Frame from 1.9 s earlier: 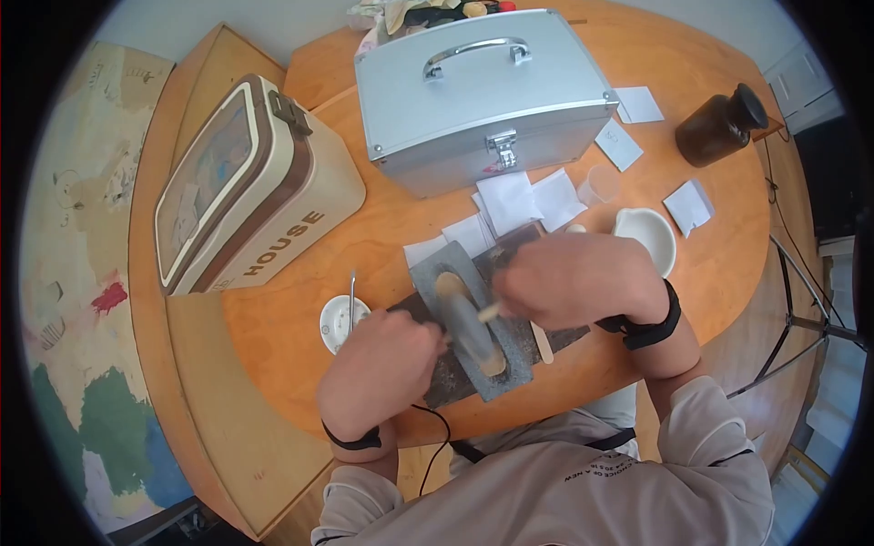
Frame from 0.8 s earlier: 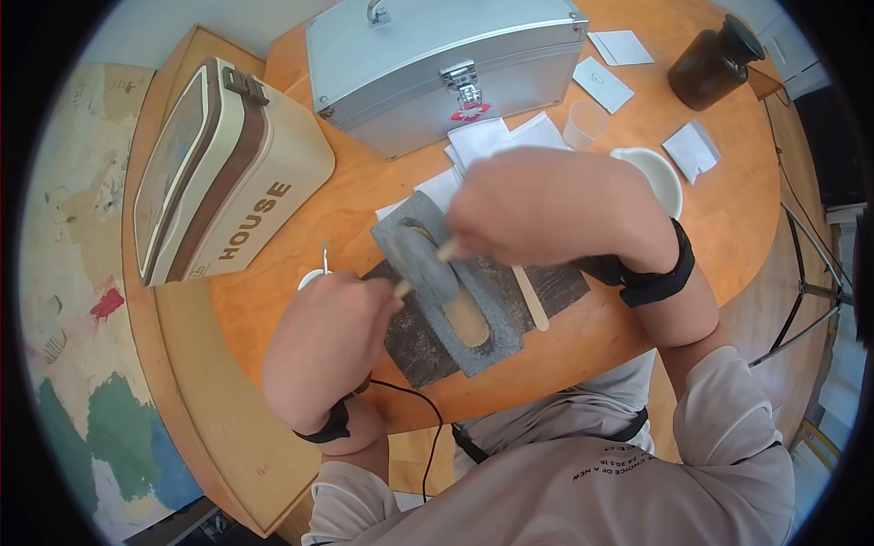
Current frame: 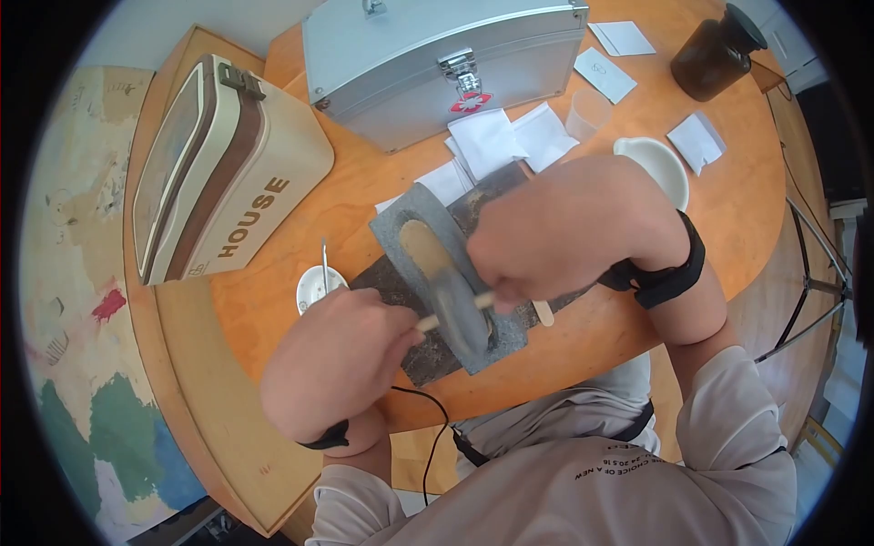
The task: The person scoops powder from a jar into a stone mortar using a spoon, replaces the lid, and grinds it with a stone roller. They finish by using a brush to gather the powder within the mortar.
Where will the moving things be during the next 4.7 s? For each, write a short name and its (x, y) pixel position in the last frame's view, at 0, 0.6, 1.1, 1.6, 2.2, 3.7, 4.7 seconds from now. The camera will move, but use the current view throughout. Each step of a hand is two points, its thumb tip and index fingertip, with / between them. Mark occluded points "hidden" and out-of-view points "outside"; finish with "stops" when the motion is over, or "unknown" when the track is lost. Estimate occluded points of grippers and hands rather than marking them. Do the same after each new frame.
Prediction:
gray stone roller with wooden axle: (457, 311) (420, 258) (461, 314) (428, 264) (460, 311) (464, 313) (443, 289)
left hand: (405, 330)/(394, 326) (393, 304)/(381, 306) (408, 332)/(398, 330) (394, 305)/(382, 308) (411, 331)/(398, 334) (416, 335)/(402, 335) (398, 323)/(391, 319)
right hand: (492, 277)/(519, 257) (476, 251)/(503, 231) (497, 279)/(520, 260) (477, 247)/(500, 226) (496, 276)/(517, 256) (503, 269)/(521, 252) (496, 252)/(515, 241)

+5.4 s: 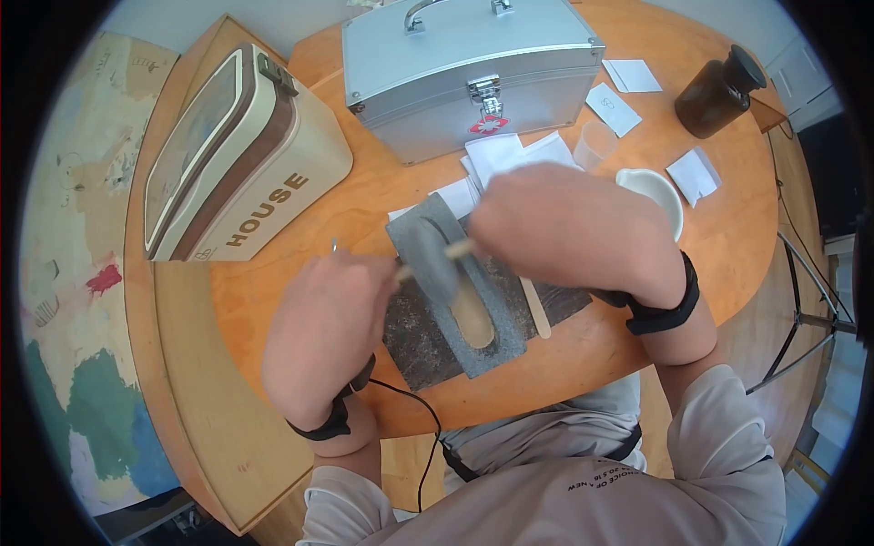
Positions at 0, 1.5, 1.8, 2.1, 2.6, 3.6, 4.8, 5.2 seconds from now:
gray stone roller with wooden axle: (429, 261) (436, 262) (464, 311) (464, 313) (445, 283) (463, 311) (446, 280) (434, 261)
left hand: (392, 300)/(386, 296) (397, 294)/(389, 298) (416, 322)/(404, 326) (410, 321)/(401, 325) (404, 308)/(395, 313) (409, 324)/(398, 327) (396, 321)/(395, 323) (389, 316)/(390, 316)
right hand: (501, 249)/(520, 244) (491, 240)/(516, 232) (508, 275)/(532, 263) (505, 279)/(532, 266) (489, 258)/(517, 246) (503, 279)/(526, 268) (498, 258)/(513, 249) (490, 254)/(505, 243)

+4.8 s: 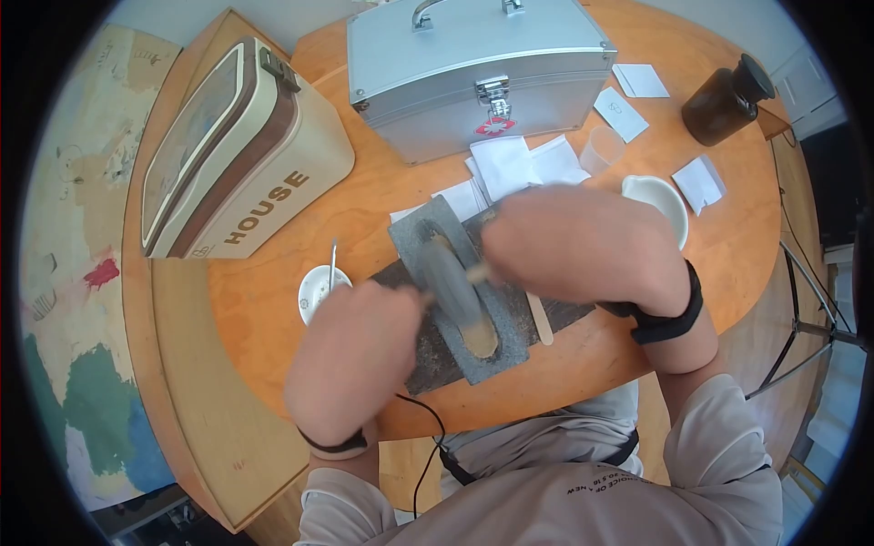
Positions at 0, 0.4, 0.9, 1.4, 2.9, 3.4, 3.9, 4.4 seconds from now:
gray stone roller with wooden axle: (449, 285) (437, 265) (466, 320) (449, 285) (434, 264) (468, 323) (450, 286) (450, 283)
left hand: (397, 326)/(396, 328) (390, 321)/(391, 320) (397, 338)/(400, 334) (397, 323)/(396, 324) (408, 311)/(397, 315) (418, 336)/(405, 336) (406, 318)/(402, 321) (422, 324)/(401, 329)
right hand: (503, 265)/(518, 255) (495, 261)/(510, 249) (510, 296)/(538, 285) (499, 263)/(519, 254) (492, 264)/(518, 251) (522, 288)/(536, 275) (503, 260)/(526, 253) (506, 262)/(521, 252)

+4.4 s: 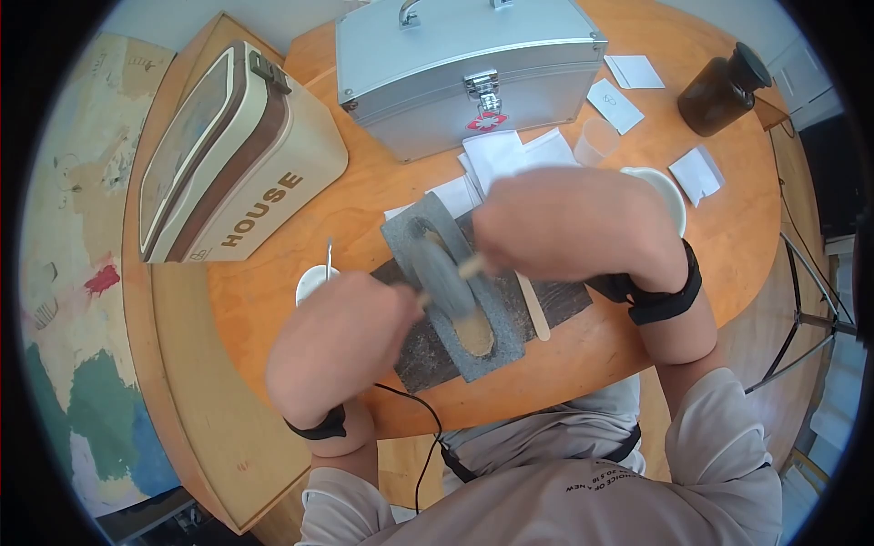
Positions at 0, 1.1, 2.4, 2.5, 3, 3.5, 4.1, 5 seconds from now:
gray stone roller with wooden axle: (442, 280) (460, 321) (443, 305) (452, 317) (461, 322) (460, 323) (462, 326) (439, 278)
left hand: (416, 322)/(395, 327) (435, 353)/(409, 356) (420, 347)/(403, 348) (421, 356)/(406, 355) (428, 359)/(411, 360) (409, 365)/(408, 367) (414, 376)/(415, 379) (421, 317)/(401, 322)
right hand: (498, 258)/(514, 247) (525, 272)/(544, 264) (505, 271)/(516, 254) (512, 281)/(525, 266) (514, 271)/(534, 263) (513, 268)/(542, 257) (523, 283)/(544, 272) (510, 250)/(520, 242)

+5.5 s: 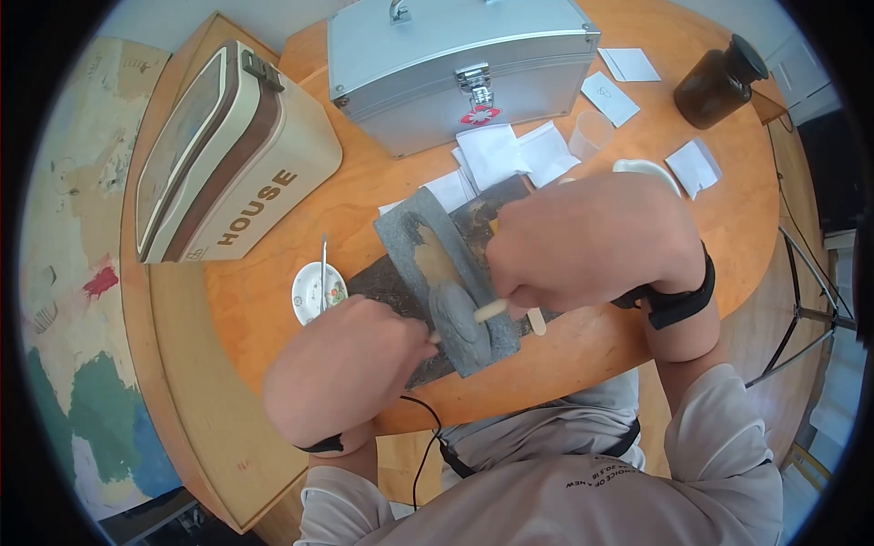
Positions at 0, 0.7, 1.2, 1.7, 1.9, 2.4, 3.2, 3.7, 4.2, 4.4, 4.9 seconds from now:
gray stone roller with wooden axle: (460, 322) (461, 321) (424, 258) (454, 309) (425, 265) (441, 276) (424, 361) (408, 350) stops
small wooden-handled brush: (534, 315) (534, 315) (534, 315) (534, 315) (534, 315) (534, 315) (534, 315) (534, 315) (529, 293) (565, 343) (466, 198)
left hand: (409, 337)/(404, 337) (407, 338)/(396, 336) (397, 306)/(384, 307) (399, 323)/(393, 322) (397, 301)/(381, 307) (399, 308)/(390, 309) (367, 368)/(385, 361) (376, 312)/(393, 306) (357, 299)/(378, 303) (348, 290)/(369, 295) (325, 280)/(356, 262)
right hand: (510, 262)/(526, 257) (512, 271)/(527, 264) (487, 234)/(497, 228) (502, 259)/(514, 252) (492, 239)/(509, 236) (494, 260)/(509, 253) (484, 399)/(489, 374) (444, 419)/(459, 404) (555, 357)/(531, 339) (571, 359)/(560, 357) (451, 212)/(461, 207)

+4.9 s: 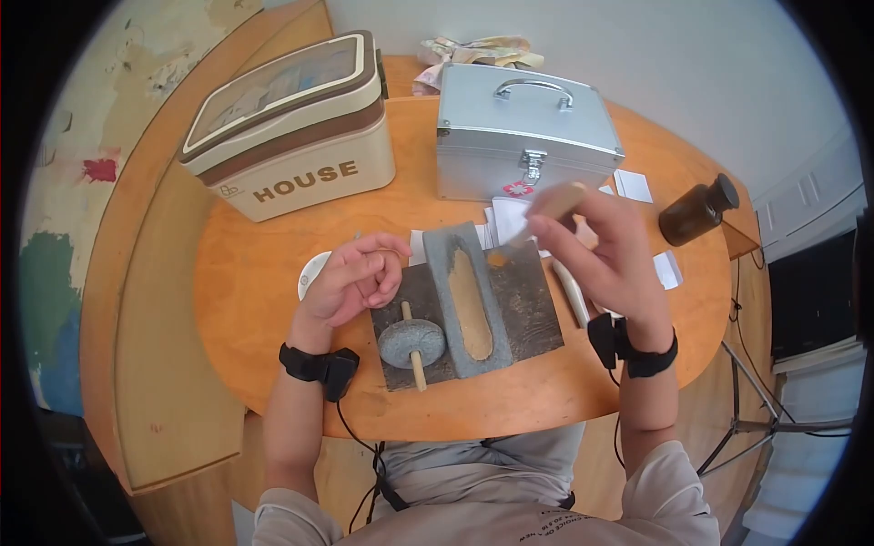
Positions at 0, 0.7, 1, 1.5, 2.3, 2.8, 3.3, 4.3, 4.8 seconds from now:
small wooden-handled brush: (538, 222) (468, 213) (464, 215) (465, 217) (485, 230) (510, 394) (502, 359) (499, 371) (490, 365)
right hand: (533, 224)/(535, 226) (465, 206)/(470, 207) (460, 209)/(473, 208) (462, 205)/(473, 207) (482, 236)/(495, 232) (520, 415)/(513, 395) (520, 378)/(506, 360) (525, 388)/(502, 366) (522, 388)/(496, 362)

